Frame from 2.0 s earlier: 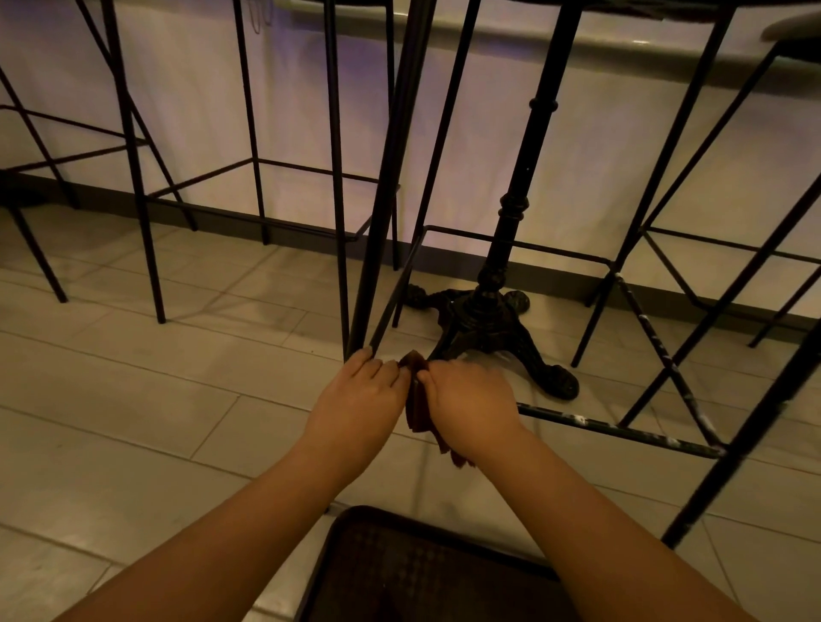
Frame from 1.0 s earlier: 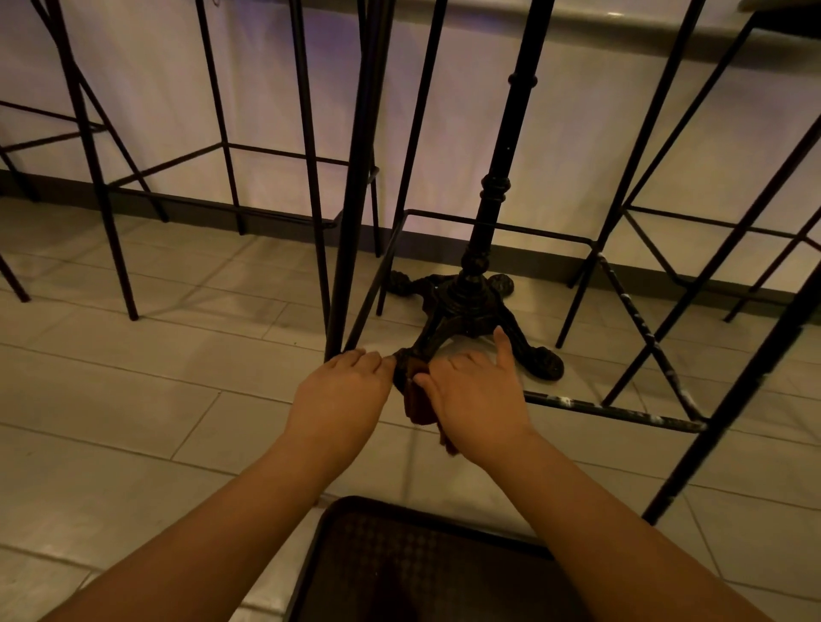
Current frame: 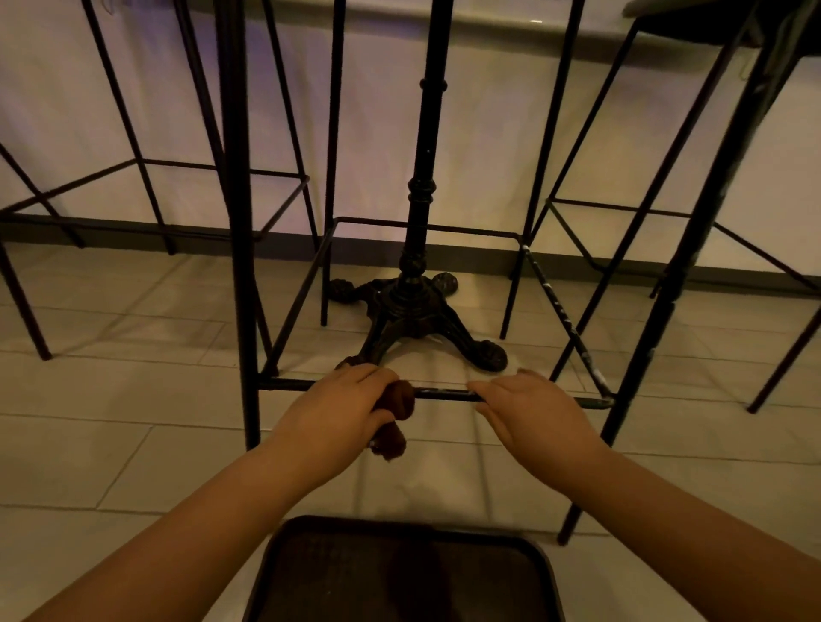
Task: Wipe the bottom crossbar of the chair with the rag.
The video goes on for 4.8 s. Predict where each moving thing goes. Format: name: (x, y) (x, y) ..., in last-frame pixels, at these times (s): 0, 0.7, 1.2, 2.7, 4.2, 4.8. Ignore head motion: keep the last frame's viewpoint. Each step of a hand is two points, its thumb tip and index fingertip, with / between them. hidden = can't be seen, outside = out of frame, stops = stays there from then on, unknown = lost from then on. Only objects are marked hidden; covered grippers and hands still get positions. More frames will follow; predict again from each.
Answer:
dark reddish-brown rag: (391, 415) (402, 416) (417, 429) (428, 419) (481, 422) (485, 428)
left hand: (399, 402)/(407, 366) (385, 433)/(405, 389) (430, 371)/(422, 396) (379, 383)/(386, 370) (410, 393)/(408, 380) (432, 384)/(424, 388)
right hand: (472, 399)/(458, 373) (480, 402)/(469, 392) (483, 399)/(470, 393) (424, 373)/(428, 380) (485, 393)/(471, 384) (490, 382)/(484, 389)

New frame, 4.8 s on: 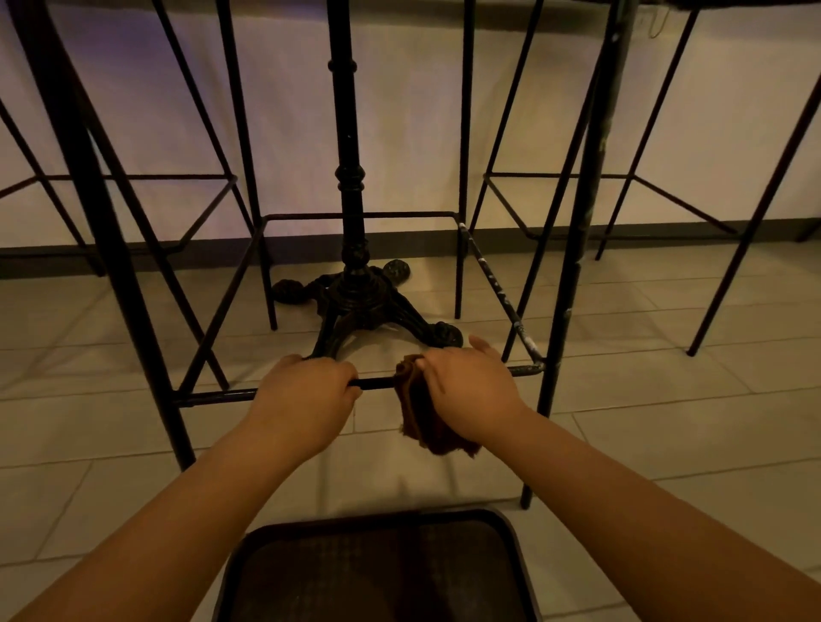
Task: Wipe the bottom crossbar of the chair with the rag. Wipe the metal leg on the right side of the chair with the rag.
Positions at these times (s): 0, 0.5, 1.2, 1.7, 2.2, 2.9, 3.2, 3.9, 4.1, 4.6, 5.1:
dark reddish-brown rag: (425, 410) (445, 402) (477, 374) (498, 368) (541, 410) (549, 387) (546, 392) (693, 16) (646, 42) (614, 173) (615, 168)
left hand: (364, 375)/(359, 380) (382, 372)/(381, 376) (411, 372)/(414, 373) (415, 373)/(420, 376) (459, 362)/(469, 351) (494, 355)/(499, 357) (495, 355)/(498, 360) (495, 362)/(504, 359) (501, 366)/(502, 369) (505, 364)/(498, 377) (564, 286)/(549, 271)
right hand: (424, 364)/(422, 372) (446, 382)/(438, 368) (515, 403)/(486, 369) (543, 405)/(508, 368) (570, 445)/(544, 424) (560, 365)/(568, 338) (554, 365)/(553, 347) outside outside (635, 124)/(644, 89) (629, 116)/(644, 78)

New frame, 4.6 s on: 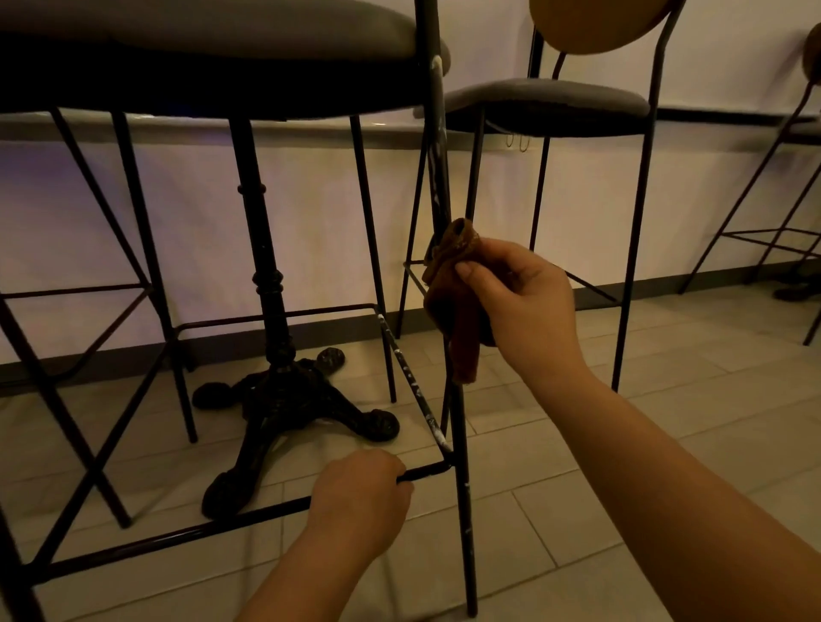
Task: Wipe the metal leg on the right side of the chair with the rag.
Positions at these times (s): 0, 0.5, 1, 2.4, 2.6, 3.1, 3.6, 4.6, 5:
dark reddish-brown rag: (455, 298) (455, 295) (458, 212) (429, 159) (430, 173) (420, 174) (403, 159) (418, 208) (408, 199)
left hand: (408, 469)/(407, 482) (447, 388)/(437, 371) (453, 336)/(452, 328) (454, 281)/(448, 275) (452, 279)/(439, 276) (455, 283)/(449, 281) (454, 284)/(459, 287) (444, 293)/(438, 303) (447, 300)/(449, 302)
right hand: (464, 259)/(462, 236) (458, 253)/(459, 229) (470, 158)/(478, 137) (436, 52)/(424, 81) (448, 74)/(428, 118) (448, 77)/(420, 123) (422, 63)/(434, 64) (449, 125)/(430, 172) (424, 96)/(431, 117)

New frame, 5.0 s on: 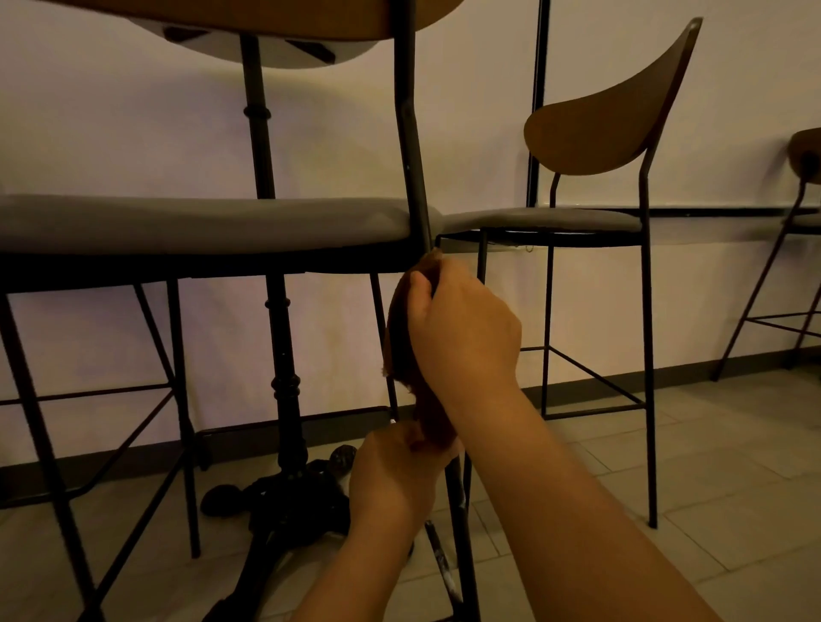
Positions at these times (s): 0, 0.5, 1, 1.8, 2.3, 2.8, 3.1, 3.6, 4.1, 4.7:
dark reddish-brown rag: (408, 349) (421, 364) (426, 393) (433, 442) (412, 424) (419, 444) (421, 470) (435, 489) (426, 498) (436, 494)
left hand: (450, 435)/(450, 442) (430, 461)/(437, 465) (363, 388)/(372, 352) (432, 304)/(427, 288) (436, 309)/(428, 295) (437, 307)/(429, 293) (433, 310)/(430, 297) (443, 323)/(431, 303) (452, 358)/(444, 332) (451, 398)/(456, 389)
right hand: (419, 266)/(428, 276) (424, 293)/(411, 301) (425, 319)/(422, 315) (450, 374)/(425, 399) (428, 356)/(431, 355) (436, 361)/(414, 377) (436, 388)/(418, 397) (451, 428)/(425, 441) (455, 432)/(426, 422) (440, 480)/(452, 435)

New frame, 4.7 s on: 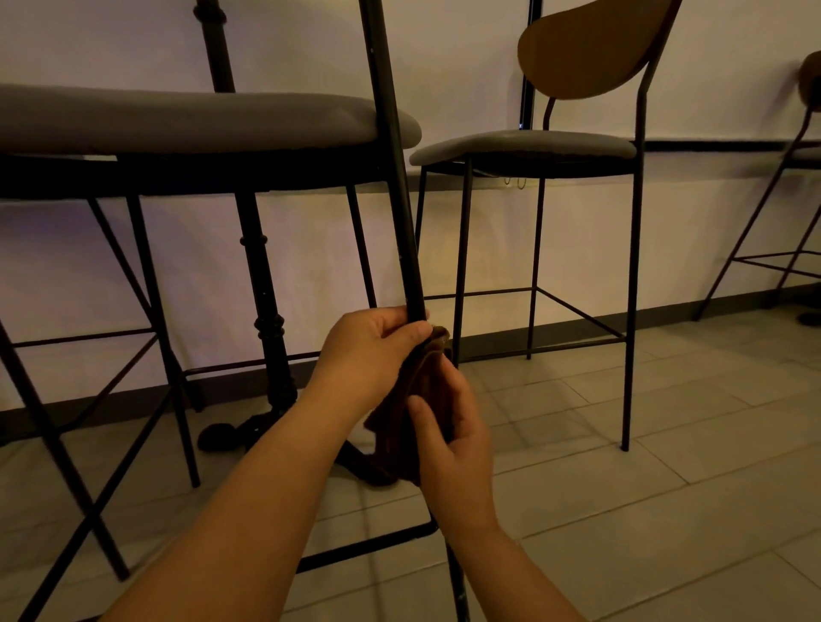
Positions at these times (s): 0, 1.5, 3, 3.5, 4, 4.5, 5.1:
dark reddish-brown rag: (410, 408) (419, 448) (428, 500) (433, 519) (443, 537) (449, 551) (447, 572)
left hand: (426, 317)/(431, 309) (436, 370)/(432, 341) (443, 412)/(446, 389) (446, 424)/(448, 416) (447, 440)/(441, 424) (446, 460)/(449, 435) (450, 470)/(452, 450)
right hand: (414, 395)/(427, 353) (434, 381)/(411, 388) (444, 451)/(423, 472) (445, 477)/(427, 487) (445, 507)/(431, 511) (447, 522)/(439, 506) (448, 517)/(435, 529)

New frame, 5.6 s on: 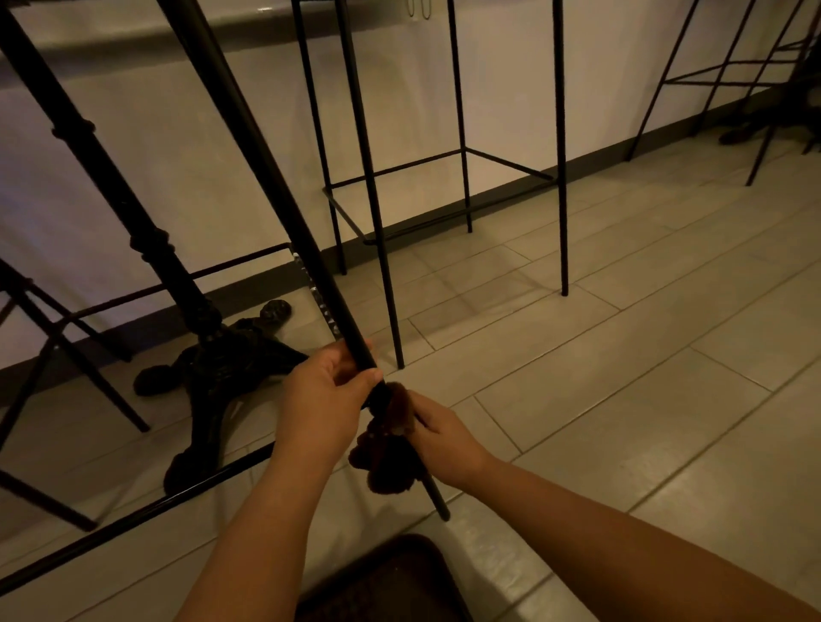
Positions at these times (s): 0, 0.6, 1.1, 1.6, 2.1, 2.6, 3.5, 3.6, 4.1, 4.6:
dark reddish-brown rag: (387, 441) (396, 444) (394, 448) (411, 450) (420, 461) (405, 458) (404, 456) (408, 466) (417, 473) (421, 484)
left hand: (378, 368)/(374, 338) (377, 368)/(372, 354) (377, 370)/(370, 359) (381, 439)/(379, 411) (392, 399)/(398, 389) (395, 410)/(401, 399) (397, 408)/(403, 393) (398, 409)/(403, 394) (401, 415)/(404, 396) (407, 424)/(407, 409)
right hand: (389, 405)/(372, 402) (396, 391)/(374, 403) (395, 429)/(379, 417) (418, 432)/(403, 446) (411, 422)/(395, 438) (398, 451)/(391, 436) (407, 413)/(384, 433) (413, 423)/(391, 440) (423, 448)/(402, 459) (413, 462)/(407, 466)

